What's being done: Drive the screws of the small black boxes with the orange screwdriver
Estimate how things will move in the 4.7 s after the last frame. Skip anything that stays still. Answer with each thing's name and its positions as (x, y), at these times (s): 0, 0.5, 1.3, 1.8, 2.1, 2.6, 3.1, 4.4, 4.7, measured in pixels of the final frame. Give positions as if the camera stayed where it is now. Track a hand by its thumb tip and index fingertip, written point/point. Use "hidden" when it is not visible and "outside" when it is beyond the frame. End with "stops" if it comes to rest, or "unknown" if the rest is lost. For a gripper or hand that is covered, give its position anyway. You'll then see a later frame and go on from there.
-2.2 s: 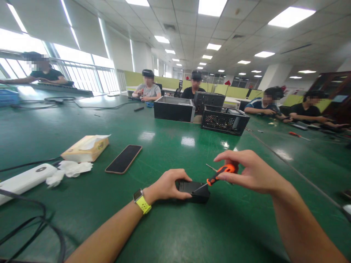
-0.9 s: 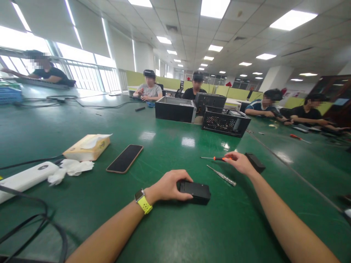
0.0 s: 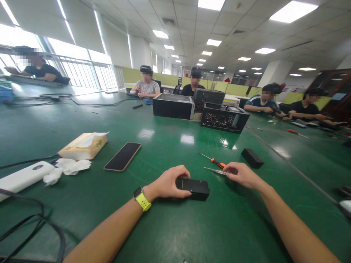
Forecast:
clear silver tester screwdriver: (219, 172) (225, 179) (224, 177) (219, 187) (215, 189) (214, 188) (219, 182) (225, 177) (225, 177)
left hand: (190, 195)/(189, 181) (190, 196)/(189, 182) (190, 196)/(189, 182) (191, 197)/(189, 182) (192, 201)/(191, 181) (192, 196)/(196, 179) (192, 195)/(195, 179) (192, 192)/(195, 179) (192, 188)/(193, 174)
right hand: (227, 175)/(224, 173) (233, 173)/(232, 176) (232, 173)/(230, 175) (222, 189)/(220, 188) (215, 194)/(215, 191) (215, 193)/(215, 191) (221, 185)/(221, 185) (196, 203)/(195, 180) (195, 197)/(196, 183)

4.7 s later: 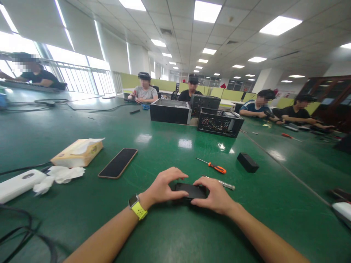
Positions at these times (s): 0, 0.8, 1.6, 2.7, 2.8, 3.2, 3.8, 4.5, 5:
orange and black screwdriver: (212, 166) (212, 166) (212, 166) (212, 166) (212, 166) (212, 166) (212, 166) (212, 166) (220, 160)
small black box: (191, 192) (272, 171) (270, 173) stops
small black box: (248, 162) (248, 162) (248, 162) (248, 162) (248, 162) (247, 163) (224, 159) (192, 187) (191, 187)
left hand: (188, 194)/(189, 180) (181, 176)/(181, 173) (181, 179)/(182, 176) (182, 180)/(182, 177) (182, 180)/(182, 178) (182, 180)/(182, 178) (182, 179)/(183, 169) (186, 191)/(186, 179) (186, 190)/(186, 180)
right hand: (191, 204)/(193, 189) (273, 167)/(281, 171) (267, 168)/(278, 171) (267, 164)/(281, 166) (266, 162)/(275, 162) (246, 163)/(256, 159) (230, 164)/(235, 156) (221, 170)/(223, 166) (232, 160)/(230, 161)

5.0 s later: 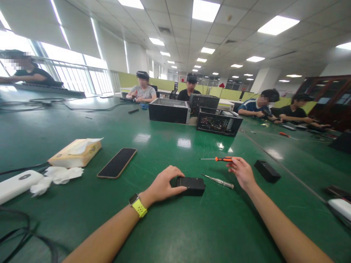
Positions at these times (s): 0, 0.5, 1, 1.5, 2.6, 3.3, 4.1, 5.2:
orange and black screwdriver: (219, 159) (218, 169) (219, 169) (213, 162) (206, 160) (208, 159) (209, 160) (205, 170)
right hand: (231, 159)/(229, 160) (230, 162)/(228, 164) (231, 162)/(229, 163) (222, 154)/(220, 151) (212, 152)/(208, 148) (213, 152)/(210, 147) (214, 155)/(211, 149) (210, 165)/(209, 163)

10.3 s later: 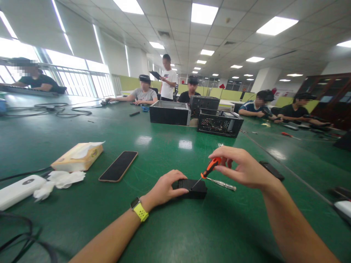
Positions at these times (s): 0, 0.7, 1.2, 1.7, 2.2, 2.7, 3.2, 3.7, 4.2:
orange and black screwdriver: (206, 172) (206, 173) (207, 173) (212, 160) (211, 166) stops
clear silver tester screwdriver: (222, 183) (222, 183) (222, 183) (222, 183) (222, 183) (227, 174) (225, 180) (225, 180) (226, 185)
right hand: (216, 168)/(210, 161) (215, 168)/(210, 163) (214, 166)/(211, 161) (218, 157)/(219, 158) (222, 179)/(225, 178) (232, 172)/(232, 176) (228, 177)/(231, 181) (228, 177)/(230, 180) (230, 182)/(232, 186)

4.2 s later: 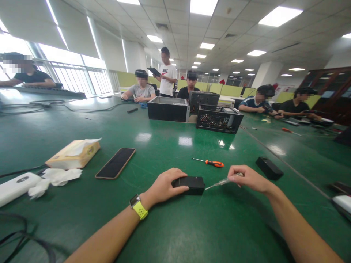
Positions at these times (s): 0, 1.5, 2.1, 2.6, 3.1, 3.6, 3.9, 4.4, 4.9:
clear silver tester screwdriver: (223, 182) (208, 185) (202, 181) (204, 188) (258, 156) stops
small black box: (190, 186) (189, 183) (190, 185) (191, 185) (249, 155) (249, 158) stops
left hand: (188, 189)/(188, 178) (187, 187)/(186, 175) (187, 191)/(188, 179) (187, 189)/(188, 173) (182, 178)/(183, 175) (184, 183)/(184, 178) stops
right hand: (228, 178)/(230, 182) (210, 189)/(210, 191) (195, 193)/(195, 174) (200, 192)/(196, 181) (249, 155)/(256, 158) (248, 156)/(258, 161) (248, 156)/(259, 162) (246, 156)/(257, 160) (248, 154)/(258, 158)

